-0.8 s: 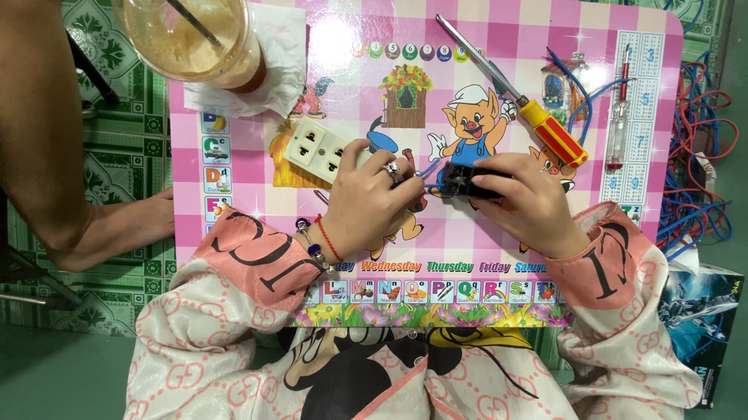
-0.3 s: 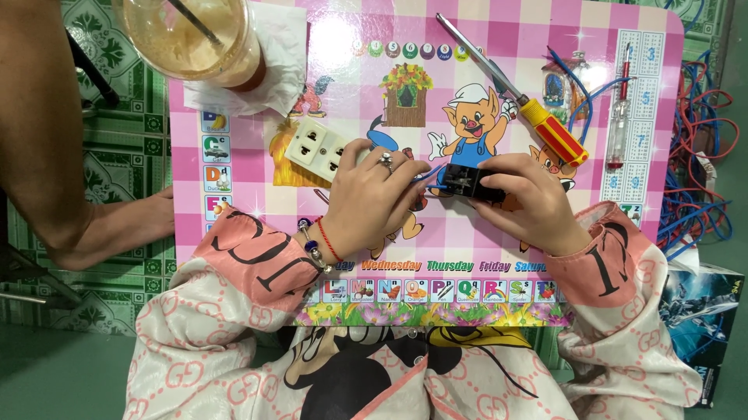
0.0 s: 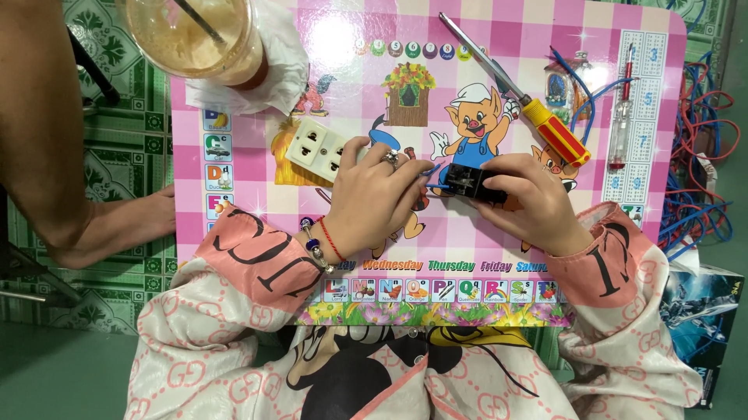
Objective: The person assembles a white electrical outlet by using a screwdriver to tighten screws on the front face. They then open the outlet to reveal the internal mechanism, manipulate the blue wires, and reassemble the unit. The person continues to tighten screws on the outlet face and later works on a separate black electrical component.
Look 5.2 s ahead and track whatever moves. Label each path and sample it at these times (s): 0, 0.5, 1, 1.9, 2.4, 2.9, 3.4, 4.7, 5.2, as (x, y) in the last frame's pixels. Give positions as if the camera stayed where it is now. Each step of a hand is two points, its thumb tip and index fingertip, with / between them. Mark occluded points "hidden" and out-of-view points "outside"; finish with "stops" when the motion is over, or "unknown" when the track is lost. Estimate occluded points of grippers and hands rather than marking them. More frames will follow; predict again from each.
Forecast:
black electrical switch block: (475, 183) (471, 188) (470, 189) (466, 198) (464, 196) (470, 195) stops
red and yellow screwdriver: (526, 102) (526, 102) (526, 102) (526, 102) (526, 102) (526, 102) (616, 107) (548, 172) (551, 190)
left hand: (425, 175)/(427, 164) (423, 182)/(430, 167) (423, 187)/(419, 186) (425, 188)/(424, 186) (438, 214)/(436, 174) stops
right hand: (477, 192)/(485, 180) (475, 198)/(479, 187) (472, 201)/(482, 185) (468, 207)/(472, 196) (462, 208)/(461, 189) (530, 163)/(566, 120) (708, 132)/(710, 108) (498, 179)/(697, 79) (548, 209)/(652, 135)

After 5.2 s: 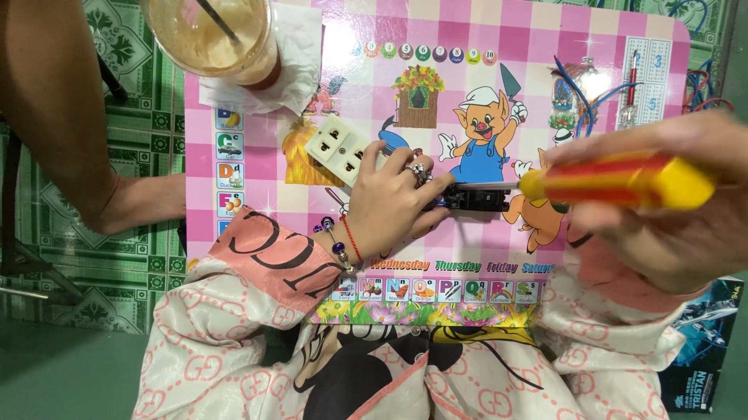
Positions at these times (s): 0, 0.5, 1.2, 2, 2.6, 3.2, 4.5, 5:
red and yellow screwdriver: (561, 183) (562, 174) (553, 178) (555, 196) (550, 184) (585, 190) (554, 207) (556, 210)
right hand: (557, 202)/(658, 129) (602, 181)/(716, 126) (575, 206)/(599, 124) (586, 227)/(693, 188) (541, 183)/(676, 163) (537, 206)/(610, 188) (561, 225)/(684, 173) (612, 232)/(670, 190)

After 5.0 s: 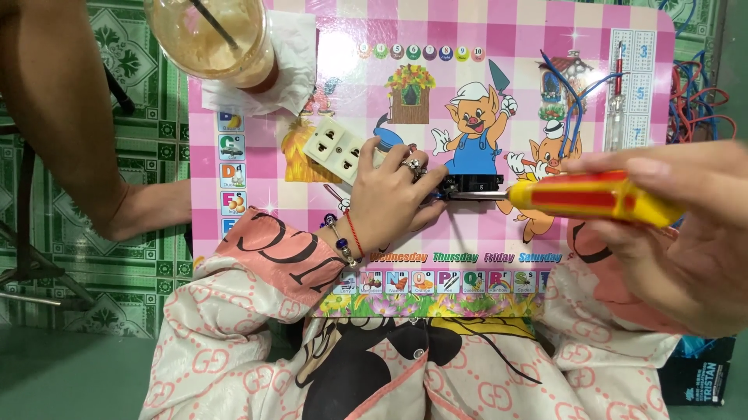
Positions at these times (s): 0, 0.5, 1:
red and yellow screwdriver: (547, 195) (551, 175) (548, 191)
right hand: (603, 215)/(652, 168) (580, 199)/(624, 174) (593, 216)/(631, 191)

